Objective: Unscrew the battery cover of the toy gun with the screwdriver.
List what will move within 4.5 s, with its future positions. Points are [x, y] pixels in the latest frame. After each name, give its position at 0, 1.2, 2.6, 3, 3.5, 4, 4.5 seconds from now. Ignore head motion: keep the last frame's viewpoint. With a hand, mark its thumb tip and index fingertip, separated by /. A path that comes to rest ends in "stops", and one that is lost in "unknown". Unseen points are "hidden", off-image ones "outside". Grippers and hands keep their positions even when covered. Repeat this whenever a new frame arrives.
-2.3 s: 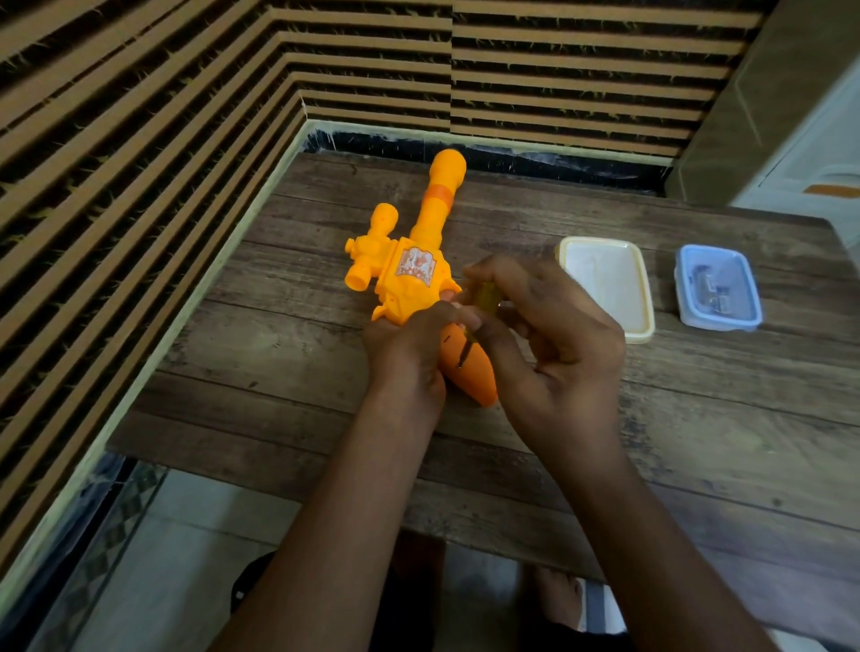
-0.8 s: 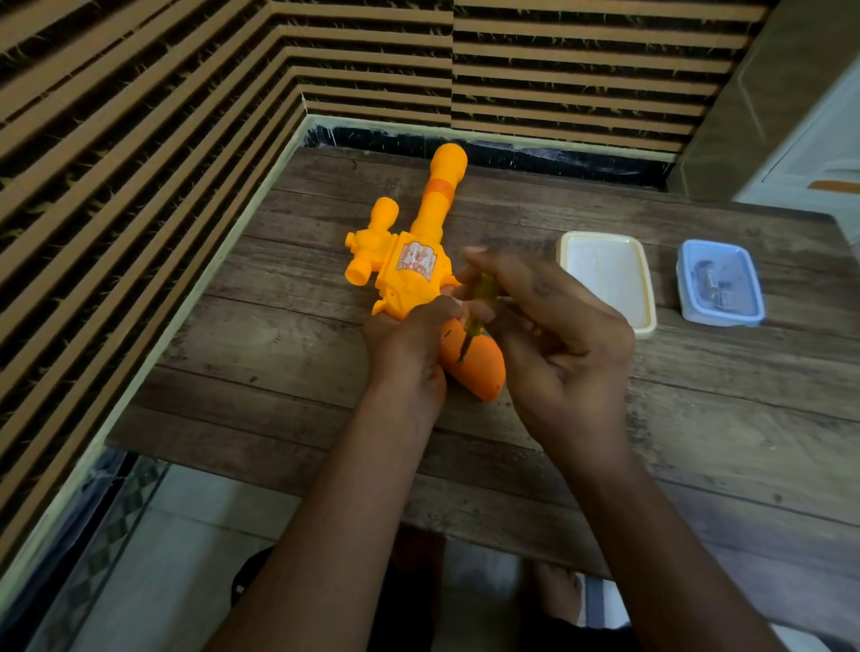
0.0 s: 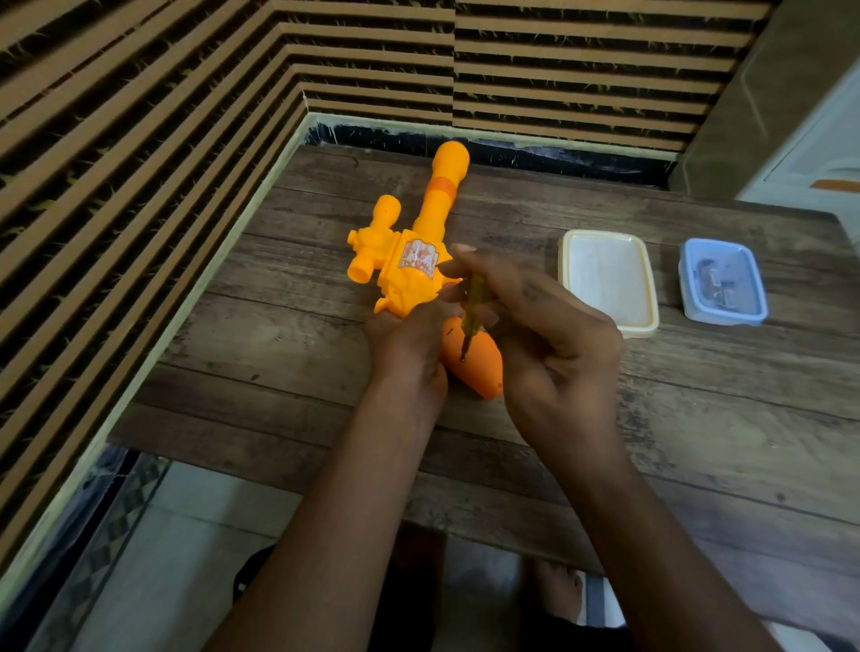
orange toy gun: [418, 265] [419, 265] [386, 262] [394, 239] [476, 224] [507, 231] [508, 232]
yellow screwdriver: [473, 309] [478, 316] [478, 278] stops
left hand: [462, 317]/[451, 288] [467, 314]/[451, 285] [415, 280]/[407, 268] [402, 260]/[412, 245] [482, 272]/[461, 227] [514, 288]/[488, 233] [517, 288]/[502, 237]
right hand: [493, 315]/[469, 256] [496, 318]/[477, 268] [495, 319]/[463, 289] [463, 309]/[455, 309] [483, 332]/[461, 317] [476, 361]/[464, 333] [480, 358]/[468, 332]

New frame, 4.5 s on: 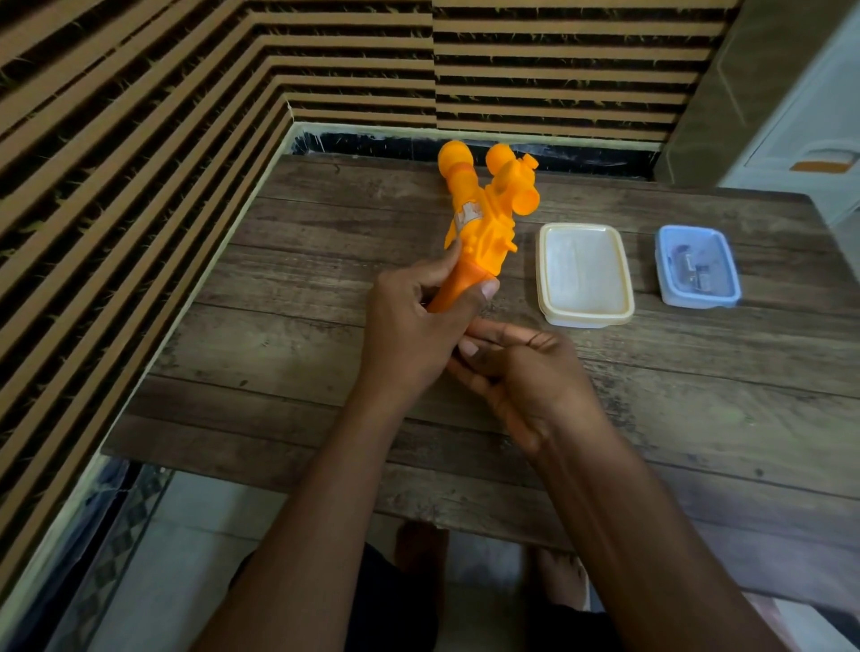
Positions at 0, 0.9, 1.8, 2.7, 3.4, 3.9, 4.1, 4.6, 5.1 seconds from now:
orange toy gun: [478, 229] [489, 236] [410, 223] [375, 262] [384, 264] [381, 266] [382, 265] [384, 267] [372, 268]
orange battery cover: hidden hidden [444, 330] [424, 350] [415, 344] [435, 343] [439, 345] [432, 350] [557, 384]
left hand: [491, 282]/[473, 234] [498, 293]/[472, 246] [433, 258]/[401, 229] [389, 279]/[399, 265] [396, 281]/[397, 276] [396, 280]/[396, 277] [398, 280]/[400, 276] [398, 283]/[396, 277] [393, 280]/[375, 278]
right hand: [460, 353]/[447, 328] [463, 363]/[444, 332] [486, 356]/[481, 354] [470, 341]/[477, 326] [435, 401]/[442, 345] [446, 367]/[438, 382] [445, 379]/[438, 385] [472, 363]/[461, 364] [556, 389]/[562, 384]

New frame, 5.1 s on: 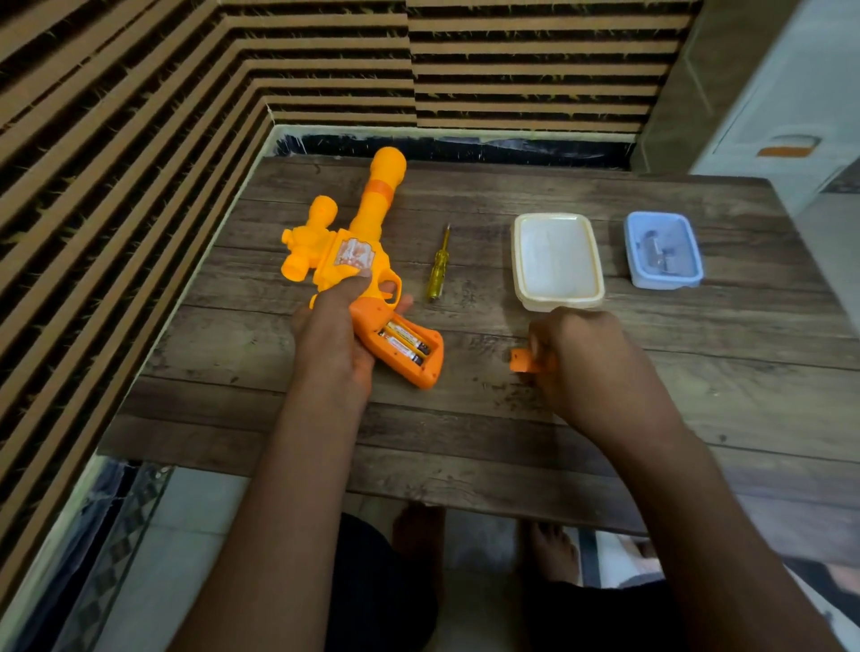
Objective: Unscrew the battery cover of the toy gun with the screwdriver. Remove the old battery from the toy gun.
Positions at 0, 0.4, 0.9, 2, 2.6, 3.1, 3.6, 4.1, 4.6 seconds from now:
orange toy gun: [355, 262] [346, 260] [339, 257] [338, 260] [337, 260] [336, 260] [335, 260] [337, 264] [343, 261]
yellow screwdriver: [439, 266] [439, 266] [438, 262] [401, 292] [393, 298] [384, 289] [351, 244] [348, 240] [369, 238]
left hand: [374, 273]/[358, 273] [363, 275]/[348, 269] [357, 272]/[346, 266] [360, 268]/[343, 272] [358, 271]/[360, 266] [353, 265]/[355, 264] [339, 260]/[360, 257] [327, 267]/[353, 268] [332, 263]/[357, 266]
right hand: [533, 368]/[537, 363] [510, 354]/[494, 341] [441, 294]/[441, 300] [435, 273]/[427, 274] [421, 280]/[422, 276] [384, 267]/[390, 270] [331, 204]/[338, 214] [317, 190]/[324, 203] [366, 183]/[368, 200]

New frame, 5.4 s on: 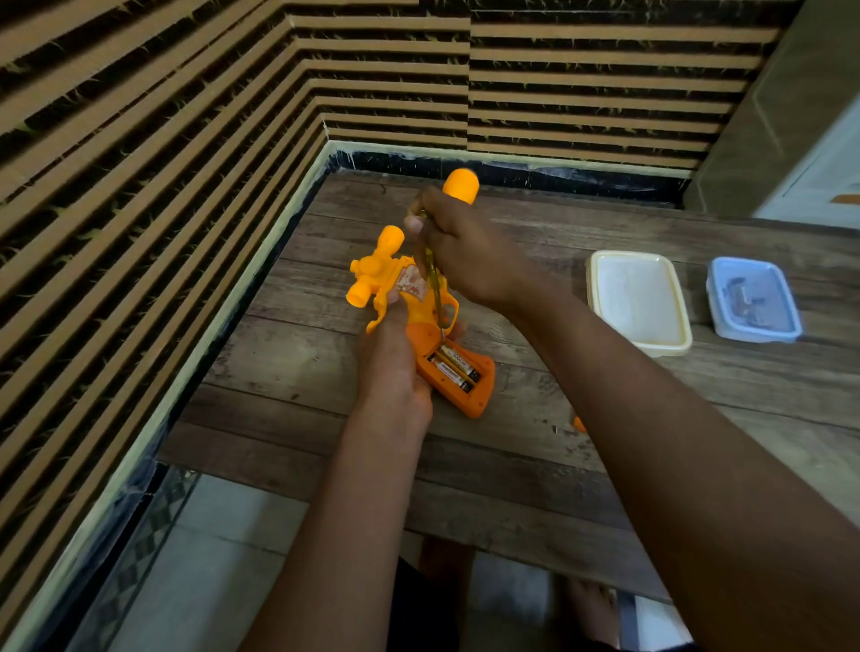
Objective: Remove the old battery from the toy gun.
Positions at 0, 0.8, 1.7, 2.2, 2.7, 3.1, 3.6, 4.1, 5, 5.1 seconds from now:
yellow screwdriver: [434, 276] [433, 277] [492, 310] [485, 293] [492, 277] [509, 314] [500, 326] [535, 358] [508, 306] [484, 333]
AA battery: [460, 363] [469, 360] [450, 326] [482, 309] [494, 310] stops
right hand: [413, 218]/[412, 232] [408, 226]/[409, 250] [454, 324]/[463, 309] [486, 307]/[490, 300] [485, 292]/[476, 268] [516, 308]/[516, 268] [504, 322]/[501, 280] [523, 364]/[545, 339] [506, 334]/[496, 272] [469, 364]/[464, 305]

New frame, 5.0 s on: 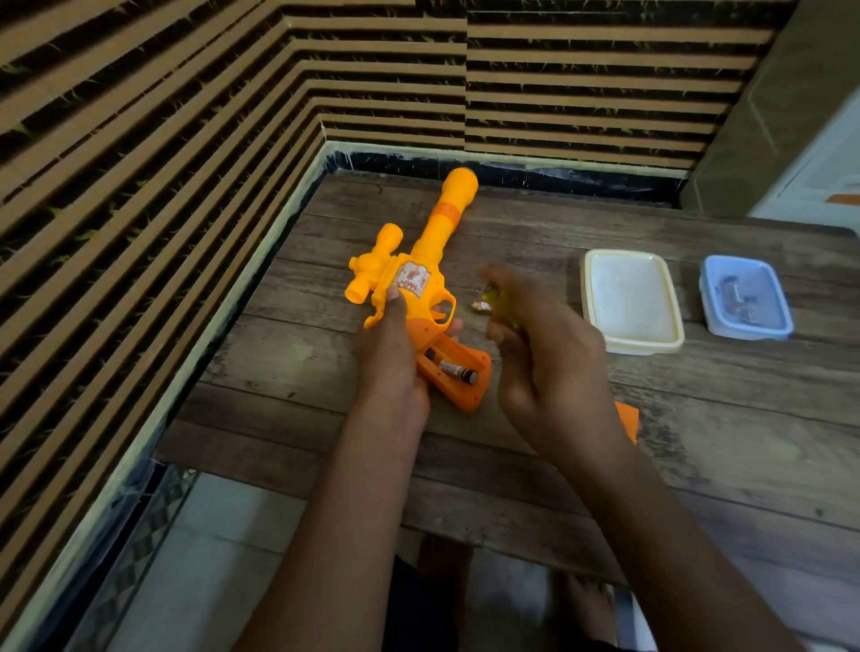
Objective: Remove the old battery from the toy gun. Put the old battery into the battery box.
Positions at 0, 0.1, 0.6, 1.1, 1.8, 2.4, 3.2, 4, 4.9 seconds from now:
orange toy gun: [413, 285] [411, 285] [405, 275] [402, 266] [378, 269] [449, 243] [484, 243] [426, 231] [376, 310]
yellow screwdriver: [500, 304] [477, 331] [505, 311] [465, 281] [449, 274] [470, 261] stops
AA battery: [457, 370] [454, 373] [482, 330] [479, 318] stops
AA battery: hidden hidden hidden [432, 362] [432, 362] hidden hidden [490, 336] [477, 333]
left hand: [393, 289]/[412, 300] [396, 289]/[417, 300] [390, 270]/[389, 285] [386, 268]/[388, 275] [352, 274]/[350, 275] [464, 256]/[432, 213] [510, 272]/[477, 226] [438, 252]/[417, 228] [365, 329]/[341, 338]
right hand: [500, 332]/[489, 271] [463, 363]/[458, 303] [490, 324]/[498, 289] [488, 307]/[470, 282] [479, 280]/[449, 260] [475, 331]/[452, 319] [480, 367]/[457, 337] [491, 356]/[477, 327] [495, 353]/[485, 331]

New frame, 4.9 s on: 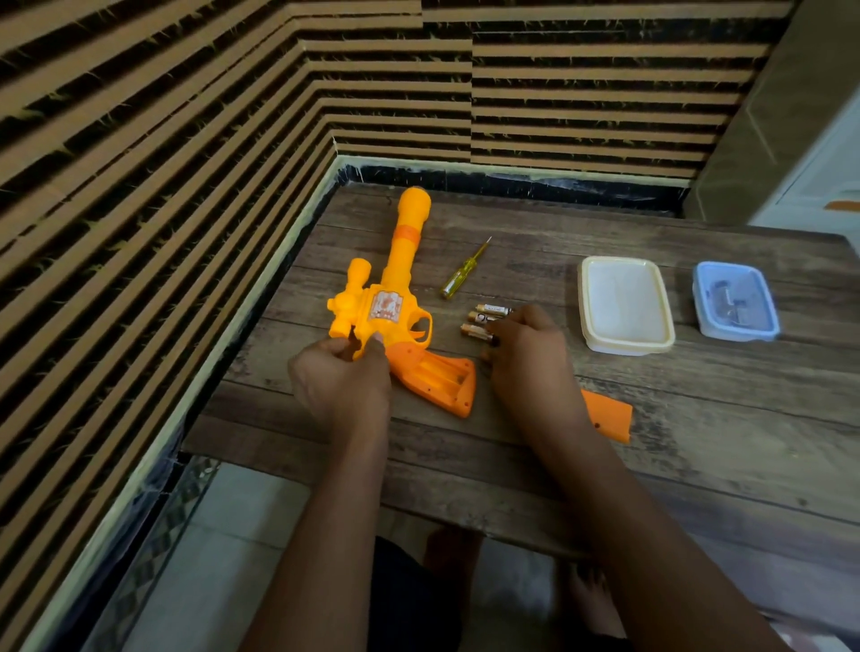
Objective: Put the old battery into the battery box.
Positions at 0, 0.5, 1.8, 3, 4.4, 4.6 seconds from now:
white plastic box: [625, 309] [625, 309] [576, 297] [564, 295] [622, 323] [606, 321]
cream-rimmed translucent lid: [626, 302] [626, 302] [595, 268] [577, 262] [676, 267] [703, 249]
left hand: [376, 329]/[353, 338] [531, 302]/[527, 289] [573, 274]/[601, 303] [537, 260]/[581, 281] [583, 308]/[591, 315] [567, 309]/[574, 329]
right hand: [496, 352]/[487, 331] [574, 321]/[598, 293] [626, 300]/[596, 296] [646, 316]/[623, 282] [746, 304]/[730, 280] [769, 279]/[755, 266]

